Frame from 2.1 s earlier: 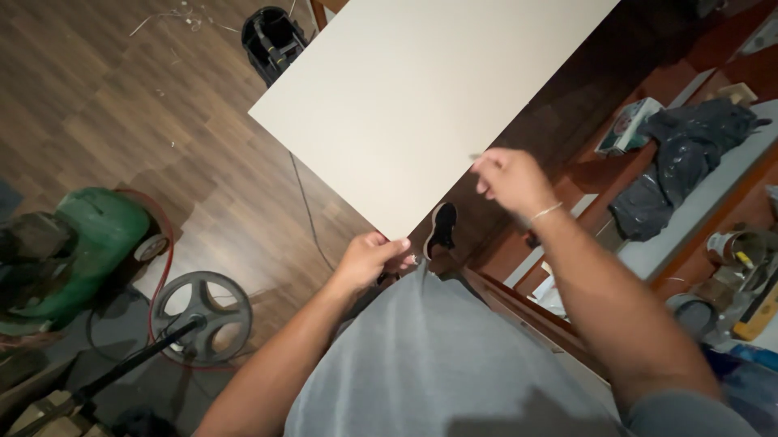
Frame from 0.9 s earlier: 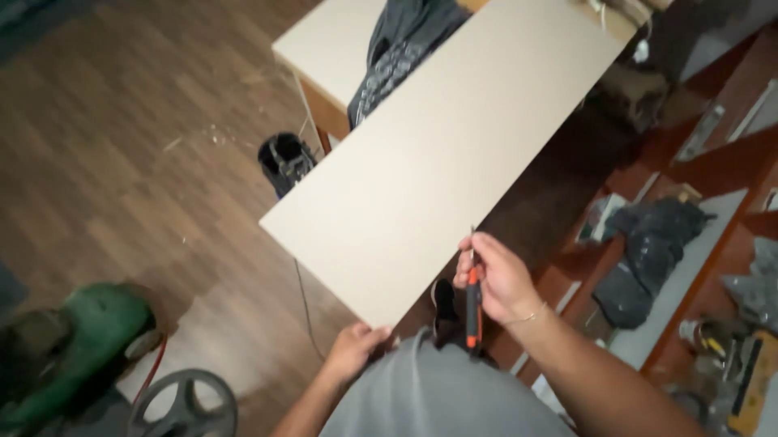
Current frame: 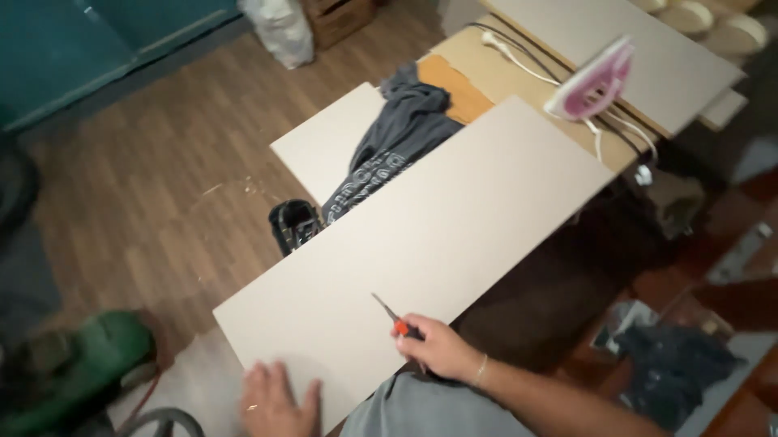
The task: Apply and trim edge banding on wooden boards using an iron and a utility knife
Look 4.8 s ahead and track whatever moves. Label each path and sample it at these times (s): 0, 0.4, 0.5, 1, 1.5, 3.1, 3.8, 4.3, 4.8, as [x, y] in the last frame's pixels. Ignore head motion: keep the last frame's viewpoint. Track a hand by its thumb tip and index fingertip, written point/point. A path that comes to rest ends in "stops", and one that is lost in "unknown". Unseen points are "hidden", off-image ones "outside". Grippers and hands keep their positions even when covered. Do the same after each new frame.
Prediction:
long white laminated board: [419, 249] [419, 249] [419, 249] [419, 249] [419, 249] [434, 257] [430, 251] [429, 244] [429, 244]
red and black utility knife: [405, 329] [444, 199] [461, 150] [496, 66] [508, 79] stops
left hand: [316, 384]/[273, 364] [371, 340]/[332, 308] [371, 331]/[332, 302] [420, 290]/[377, 274] [421, 284]/[381, 264] unknown
right hand: [398, 343]/[395, 339] [437, 210]/[438, 205] [458, 163]/[457, 152] [490, 73]/[494, 69] [453, 188]/[449, 153] [610, 169]/[612, 168] [566, 141]/[569, 149] [579, 152]/[582, 161] [524, 176]/[526, 152]

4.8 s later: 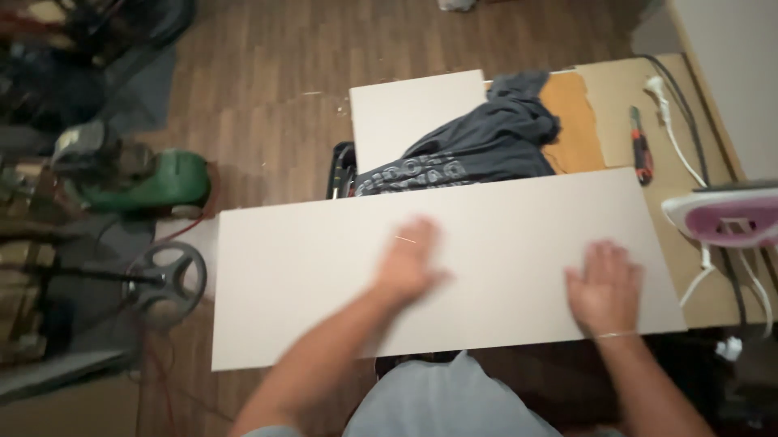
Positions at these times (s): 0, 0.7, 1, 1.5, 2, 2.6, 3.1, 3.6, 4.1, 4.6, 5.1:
long white laminated board: [444, 267] [444, 267] [444, 267] [444, 267] [444, 267] [444, 267] [444, 267] [435, 270] [422, 253] [445, 152] [446, 151]
left hand: [440, 274]/[425, 229] [446, 332]/[437, 280] [446, 329]/[436, 275] [434, 309]/[415, 264] [295, 233]/[259, 218] [372, 192]/[351, 206] [296, 205]/[270, 203] unknown
right hand: [572, 270]/[591, 247] [426, 229]/[412, 213] [424, 230]/[413, 204] [435, 259]/[425, 218] [677, 314]/[695, 309] [646, 326]/[621, 316] [687, 322]/[717, 326] [651, 238]/[647, 254] [676, 217]/[672, 243] [657, 88]/[666, 128] [640, 100]/[652, 133]

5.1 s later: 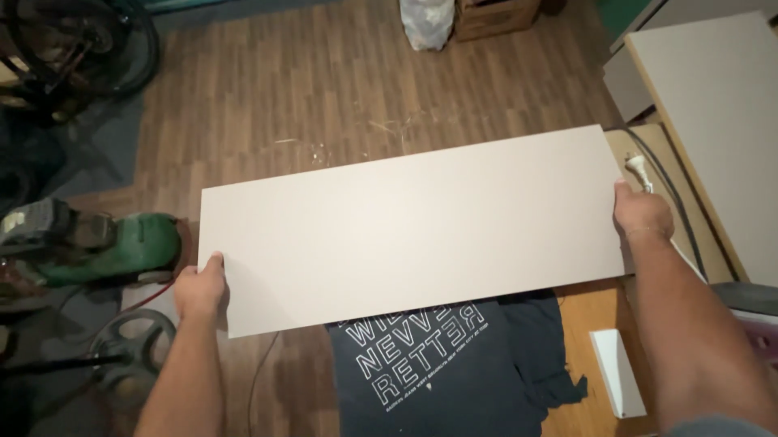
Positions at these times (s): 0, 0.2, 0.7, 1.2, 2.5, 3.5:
long white laminated board: [723, 134] [723, 134] [723, 134] [723, 134] outside outside
left hand: [215, 255]/[203, 276] [212, 257]/[200, 278] [342, 272]/[298, 248] [341, 278]/[296, 252] [721, 214]/[680, 205] [740, 204]/[693, 211]
right hand: [622, 180]/[637, 211] [619, 179]/[627, 208] [521, 214]/[556, 186] [516, 302]/[534, 268] outside outside

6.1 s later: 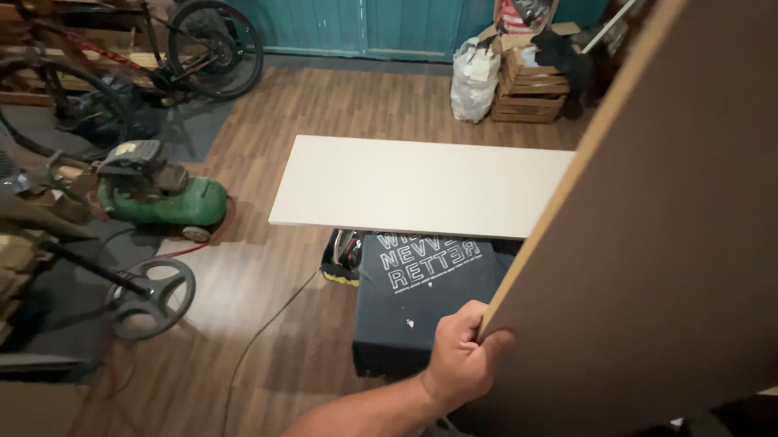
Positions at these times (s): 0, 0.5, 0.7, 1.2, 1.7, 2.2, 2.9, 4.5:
long white laminated board: [663, 255] [697, 278] [675, 263] [565, 226] [465, 300] [426, 331] [427, 320] [408, 316]
left hand: [510, 331]/[498, 331] [594, 306]/[583, 308] [563, 306]/[561, 301] [399, 332]/[404, 326] [372, 289]/[333, 296] [442, 266]/[410, 272] [455, 255]/[425, 257] [292, 281]/[253, 277]

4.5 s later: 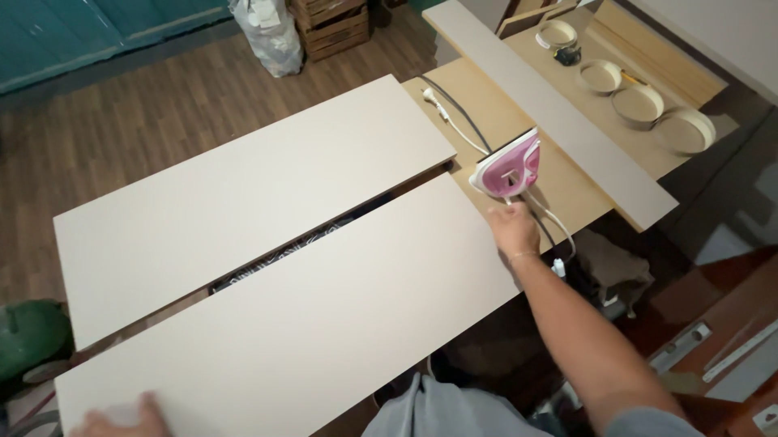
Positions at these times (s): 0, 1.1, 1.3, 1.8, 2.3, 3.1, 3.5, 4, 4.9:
long white laminated board: [316, 334] [345, 299] [345, 299] [345, 299] [345, 299] [335, 318] [347, 309] [335, 301] [335, 301]
red and black utility knife: hidden [443, 114] [443, 114] [443, 114] [465, 165] [491, 220] [499, 208] [498, 228] [566, 277]
pink and white clothes iron: [508, 168] [539, 103] [529, 104] [524, 117] stops
left hand: [168, 383]/[117, 412] [374, 269]/[335, 249] [373, 270]/[335, 248] [372, 269]/[335, 247] [380, 264]/[340, 247] outside outside [331, 274]/[281, 262] [424, 233]/[404, 203]
right hand: [492, 210]/[505, 214] [535, 124]/[538, 136] [528, 127]/[540, 129] [448, 164]/[455, 147] [460, 178]/[466, 157] [482, 226]/[491, 224] [488, 212]/[497, 212] [489, 230]/[493, 230] [549, 271]/[540, 284]

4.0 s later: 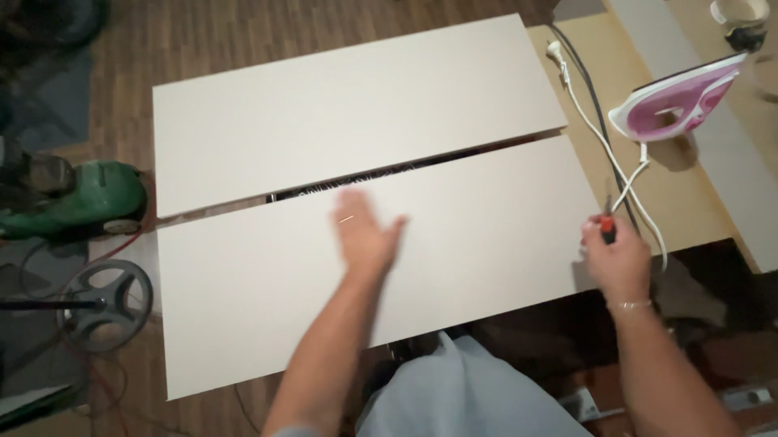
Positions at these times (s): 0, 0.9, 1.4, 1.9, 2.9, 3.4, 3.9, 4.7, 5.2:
red and black utility knife: [608, 228] [657, 304] [611, 306] [593, 306] [639, 284] [644, 279] [655, 284] [645, 290] [643, 284]
left hand: [403, 222]/[358, 195] [512, 209]/[501, 171] [499, 207]/[491, 172] [502, 207]/[490, 171] stops
right hand: [591, 227]/[593, 229] [631, 290]/[616, 301] [578, 297]/[564, 293] [566, 307]/[552, 297] [604, 294]/[607, 307] [610, 292]/[615, 306] [617, 295]/[622, 310] [608, 292]/[602, 299] [604, 288]/[599, 294]

